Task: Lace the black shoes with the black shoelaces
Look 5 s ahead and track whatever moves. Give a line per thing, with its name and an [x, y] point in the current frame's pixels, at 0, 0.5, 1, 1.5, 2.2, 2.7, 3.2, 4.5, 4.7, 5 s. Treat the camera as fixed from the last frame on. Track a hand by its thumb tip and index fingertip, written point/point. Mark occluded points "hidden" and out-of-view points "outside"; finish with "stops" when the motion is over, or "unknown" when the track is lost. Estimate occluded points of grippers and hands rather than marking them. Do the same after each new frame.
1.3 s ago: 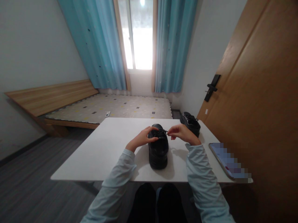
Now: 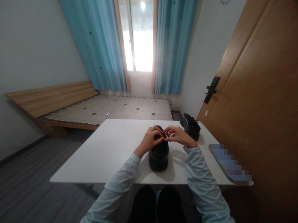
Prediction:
left hand: [164, 138]/[163, 138] [159, 139]/[156, 140] [157, 144]/[155, 146] [156, 132]/[155, 136] [158, 132]/[155, 133] [156, 131]/[154, 134] [153, 132]/[151, 135] [158, 134]/[157, 135] [157, 133]/[156, 134] [154, 132]/[153, 135]
right hand: [165, 140]/[163, 134] [166, 141]/[163, 133] [166, 141]/[162, 137] [167, 132]/[164, 131] [162, 132]/[163, 133] [162, 130]/[165, 133] [164, 130]/[168, 133] [162, 133]/[165, 135] [162, 133]/[166, 135] [167, 134]/[168, 135]

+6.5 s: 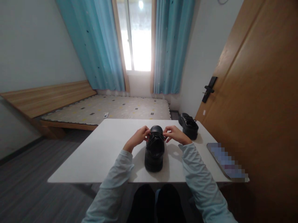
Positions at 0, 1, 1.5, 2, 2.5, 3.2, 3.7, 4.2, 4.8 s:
left hand: [151, 130]/[149, 133] [150, 131]/[147, 133] [151, 131]/[150, 131] [156, 134]/[154, 133] [153, 132]/[151, 134] [150, 138]/[147, 140] [155, 134]/[155, 133] [156, 133]/[153, 135] [152, 133]/[148, 135]
right hand: [161, 135]/[165, 135] [164, 137]/[167, 136] [163, 135]/[165, 134] [157, 133]/[161, 134] [160, 133]/[164, 135] [165, 137]/[163, 134] [161, 133]/[162, 134] [156, 131]/[161, 134] [161, 131]/[165, 134]

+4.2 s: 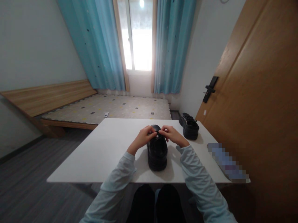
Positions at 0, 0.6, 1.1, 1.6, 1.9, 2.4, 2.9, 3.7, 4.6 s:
left hand: [157, 133]/[154, 135] [153, 134]/[149, 135] [151, 134]/[147, 136] [150, 135]/[146, 137] [151, 136]/[149, 136] [152, 138]/[156, 138] [153, 144]/[158, 143] unknown
right hand: [157, 132]/[162, 134] [162, 132]/[166, 134] [163, 135]/[168, 137] [163, 137]/[168, 138] [162, 135]/[166, 135] [160, 142]/[159, 138] [159, 139]/[159, 138] [158, 138]/[158, 138] [155, 140]/[154, 138]

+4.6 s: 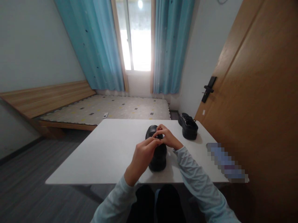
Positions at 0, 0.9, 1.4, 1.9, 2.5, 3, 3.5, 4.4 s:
black shoelace: [160, 137] [158, 145] [154, 133] [154, 133] [156, 134] stops
left hand: [157, 143]/[162, 144] [164, 167]/[169, 163] [150, 126]/[152, 125] [150, 124]/[146, 122] [156, 134]/[152, 139] [158, 132]/[155, 131] [157, 134]/[155, 132] [157, 135]/[154, 136]
right hand: [153, 141]/[152, 138] [153, 142]/[151, 138] [156, 140]/[154, 136] [156, 134]/[158, 135] [157, 134]/[157, 132] [154, 136]/[154, 136] [156, 133]/[157, 132] [157, 133]/[157, 131]

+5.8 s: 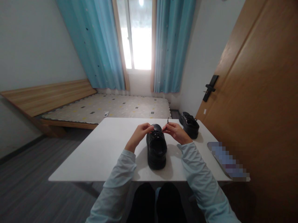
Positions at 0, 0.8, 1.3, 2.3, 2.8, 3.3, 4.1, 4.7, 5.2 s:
left hand: [154, 127]/[153, 131] [153, 129]/[149, 135] [153, 129]/[150, 135] [154, 136]/[154, 135] [154, 136]/[154, 135] [154, 136]/[155, 135] [151, 134]/[153, 136] [153, 131]/[152, 131] [157, 134]/[155, 134]
right hand: [166, 125]/[164, 129] [167, 125]/[169, 131] [167, 125]/[168, 130] [162, 141]/[166, 139] [164, 140]/[164, 144] [162, 141]/[158, 141] [161, 134]/[156, 133] [159, 133]/[156, 133] [158, 134]/[155, 133]

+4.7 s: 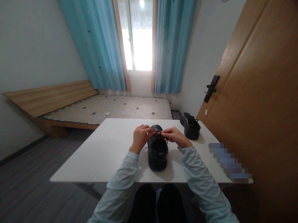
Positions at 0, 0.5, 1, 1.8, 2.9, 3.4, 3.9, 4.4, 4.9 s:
left hand: [155, 132]/[154, 132] [159, 135]/[157, 136] [159, 137]/[158, 137] [158, 137]/[158, 137] [154, 137]/[153, 139] [153, 138]/[152, 139] [152, 138]/[151, 140] [153, 138]/[151, 141] [153, 132]/[152, 133]
right hand: [161, 134]/[157, 134] [160, 135]/[157, 135] [159, 137]/[157, 135] [160, 137]/[160, 136] [163, 135]/[167, 136] [164, 137]/[168, 137] [165, 138]/[169, 138] [165, 139]/[169, 139] [166, 137]/[169, 137]

